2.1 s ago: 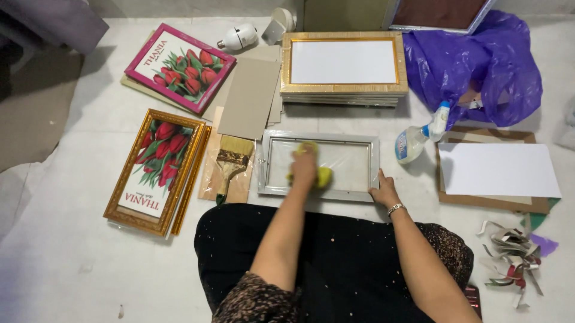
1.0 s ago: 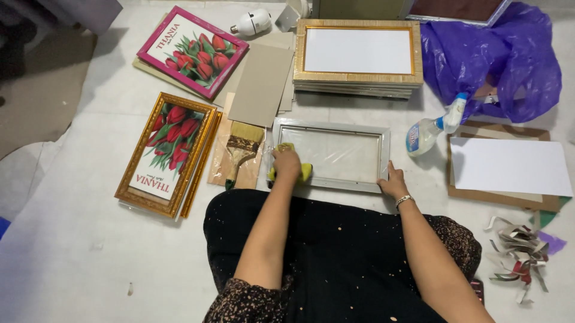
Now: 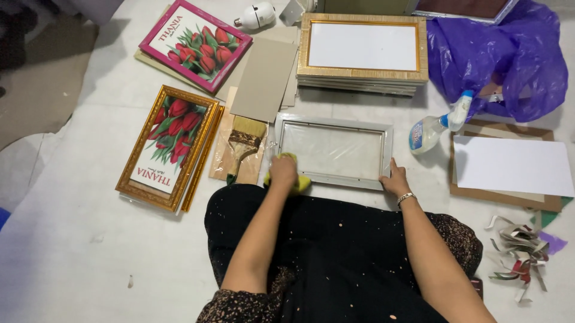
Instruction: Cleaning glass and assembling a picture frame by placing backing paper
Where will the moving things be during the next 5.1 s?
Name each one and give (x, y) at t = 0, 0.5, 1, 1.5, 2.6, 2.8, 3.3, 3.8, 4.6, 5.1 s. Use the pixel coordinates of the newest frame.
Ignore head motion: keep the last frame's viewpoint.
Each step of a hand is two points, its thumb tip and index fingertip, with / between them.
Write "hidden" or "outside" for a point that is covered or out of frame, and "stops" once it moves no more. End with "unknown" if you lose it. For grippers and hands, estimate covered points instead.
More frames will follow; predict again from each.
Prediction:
yellow cleaning cloth: (291, 177) (289, 182) (316, 181) (365, 185) (358, 158) (369, 159) (354, 161) (352, 148) (345, 147) (334, 166)
left hand: (291, 164)/(292, 166) (289, 164)/(288, 165) (313, 161)/(312, 158) (360, 172)/(365, 165) (368, 141)/(368, 134) (381, 145)/(382, 136) (377, 160)/(380, 160) (378, 145)/(380, 144) (364, 139)/(370, 138) (345, 167)/(352, 160)

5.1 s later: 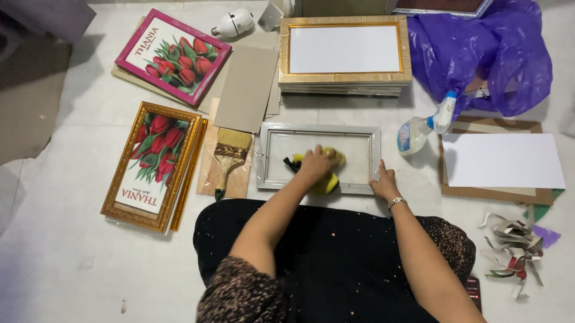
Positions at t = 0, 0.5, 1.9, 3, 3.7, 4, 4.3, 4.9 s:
yellow cleaning cloth: (320, 170) (310, 191) (276, 198) (274, 172) (281, 190) (289, 167) (284, 191) (285, 194)
left hand: (330, 170)/(337, 162) (324, 184)/(331, 184) (281, 186)/(291, 184) (282, 150)/(287, 146) (281, 163)/(277, 161) (282, 142)/(276, 141) (278, 169)/(272, 166) (284, 169)/(284, 162)

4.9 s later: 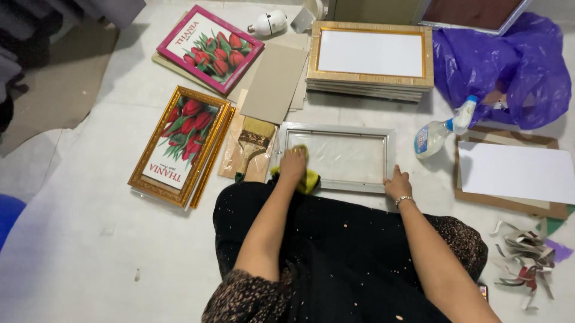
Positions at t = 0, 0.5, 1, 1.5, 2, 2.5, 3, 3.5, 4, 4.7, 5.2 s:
yellow cleaning cloth: (302, 176) (299, 177) (343, 175) (355, 172) (314, 160) (408, 167) (428, 189) stops
wide paintbrush: (252, 144) (252, 144) (252, 144) (252, 144) (252, 144) (252, 144) (256, 144) (225, 126) (220, 127) (241, 137) (269, 135)
clear plastic film: hidden hidden hidden hidden hidden hidden hidden (252, 147) (253, 146) (269, 135) (355, 151)
left hand: (302, 155)/(303, 149) (305, 165)/(306, 153) (356, 164)/(355, 156) (279, 170)/(279, 172) (278, 172)/(278, 172) (262, 167)/(260, 164) (250, 165)/(241, 156) (235, 154)/(226, 150) (231, 154)/(221, 150) (244, 157)/(232, 154) (259, 148)/(248, 137)
right hand: (384, 179)/(397, 166) (386, 178)/(399, 167) (385, 180)/(396, 170) (333, 181)/(360, 166) (324, 171)/(312, 159) (415, 181)/(413, 166) (330, 180)/(328, 168) (261, 177)/(256, 167) (242, 168)/(248, 162) (274, 157)/(270, 145) (443, 181)/(446, 173)

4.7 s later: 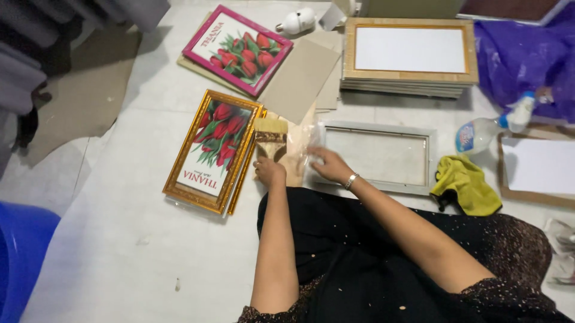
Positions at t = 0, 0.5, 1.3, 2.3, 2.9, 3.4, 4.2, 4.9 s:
wide paintbrush: (270, 144) (302, 140) (298, 155) stops
white paper sheet: (541, 166) (541, 166) (541, 166) outside (572, 165) (547, 168) (402, 187) (386, 181)
clear plastic film: (311, 144) (411, 159) (411, 159) (411, 159) (363, 164) (313, 168) (313, 168) (306, 165)
left hand: (275, 164)/(263, 161) (291, 155)/(280, 144) (381, 173)/(377, 162) (369, 176)/(367, 169) (337, 180)/(336, 168) (250, 158)/(234, 149) (372, 192)/(368, 182) (315, 175)/(308, 171)
right hand: (312, 165)/(307, 152) (500, 186)/(500, 177) (523, 173)/(540, 201) (542, 195)/(534, 200) (559, 184)/(552, 188) (549, 188)/(550, 194) (418, 225)/(443, 211) (459, 201)/(445, 186)

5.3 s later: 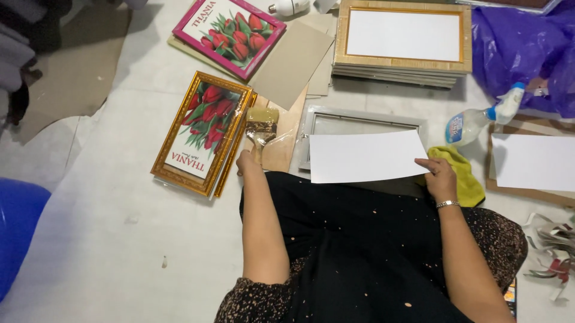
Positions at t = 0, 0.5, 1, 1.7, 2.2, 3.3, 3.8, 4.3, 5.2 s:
white paper sheet: (367, 157) (367, 156) (368, 156) (368, 155) (366, 154) (354, 133) (373, 137) (377, 131) (388, 130)
wooden backing board: (280, 135) (280, 135) (285, 130) (279, 125) (219, 93) (371, 169) (377, 181) (377, 179) (381, 171)
left hand: (248, 151)/(247, 156) (232, 150)/(238, 149) (270, 157)/(243, 150) (257, 148)/(244, 139) (204, 150)/(205, 139) (307, 144)/(306, 140) (316, 146)/(320, 146) (321, 144)/(325, 135) (325, 132)/(328, 136)
right hand: (431, 175)/(416, 159) (429, 176)/(416, 159) (428, 174)/(416, 160) (428, 174)/(416, 158) (426, 173)/(415, 158) (429, 167)/(424, 160) (448, 153)/(448, 161) (432, 158)/(431, 153) (448, 151)/(447, 151)

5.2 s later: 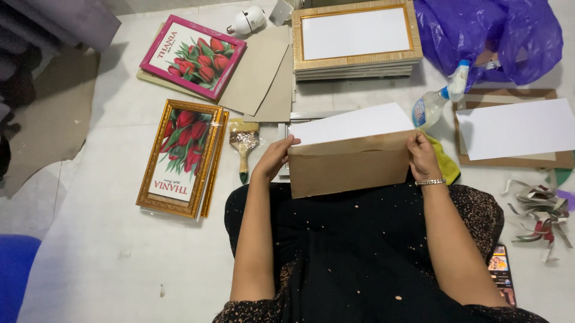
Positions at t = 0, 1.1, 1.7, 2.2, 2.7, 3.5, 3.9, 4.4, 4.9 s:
white paper sheet: (350, 125) (347, 130) (353, 135) (355, 133) (351, 140) (347, 151) (346, 143) (344, 133) (342, 123)
wooden backing board: (349, 165) (345, 165) (347, 166) (345, 167) (346, 171) (346, 169) (346, 166) (343, 167) (342, 155)
left hand: (291, 136)/(297, 139) (290, 158)/(296, 145) (290, 163)/(292, 157) (285, 145)/(296, 152) (296, 153)/(296, 154) (295, 167)/(299, 158) (289, 160)/(299, 152) (292, 169)/(291, 154) (297, 146)/(287, 141)
right hand: (411, 136)/(410, 136) (392, 152)/(401, 134) (398, 157)/(402, 145) (398, 158)/(402, 149) (400, 160)/(404, 146) (399, 166)/(401, 152) (404, 154)/(405, 145) (397, 153)/(400, 142) (398, 138)/(406, 128)

